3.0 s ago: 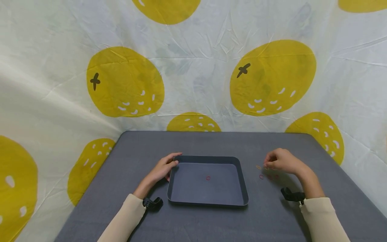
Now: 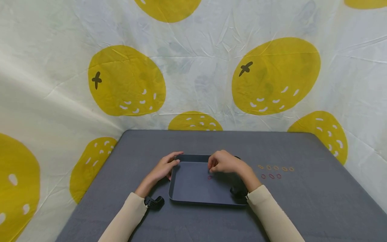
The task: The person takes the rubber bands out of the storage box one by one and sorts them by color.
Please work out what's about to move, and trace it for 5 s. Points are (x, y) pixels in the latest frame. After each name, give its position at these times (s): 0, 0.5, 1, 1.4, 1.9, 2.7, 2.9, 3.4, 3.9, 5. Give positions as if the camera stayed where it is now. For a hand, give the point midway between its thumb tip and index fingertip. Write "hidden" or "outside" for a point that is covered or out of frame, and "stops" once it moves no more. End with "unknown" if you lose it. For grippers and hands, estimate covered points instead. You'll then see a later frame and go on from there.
red rubber band: (210, 177) (210, 177) (210, 177) (211, 177) (211, 177) (212, 176) (212, 175) (215, 171) (217, 169) (233, 167)
right hand: (213, 172) (214, 175) (215, 177) (215, 178) (215, 178) (216, 175) (216, 175) (219, 171) (221, 169) (238, 167)

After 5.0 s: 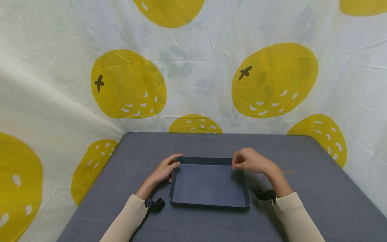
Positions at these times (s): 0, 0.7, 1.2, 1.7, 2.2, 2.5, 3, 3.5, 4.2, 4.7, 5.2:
red rubber band: (233, 169) (250, 171) (261, 170) (280, 173) (287, 179) stops
right hand: (238, 169) (255, 172) (267, 171) (286, 175) (295, 181) (294, 180) (295, 180) (296, 177) (282, 169) (276, 169) (276, 167)

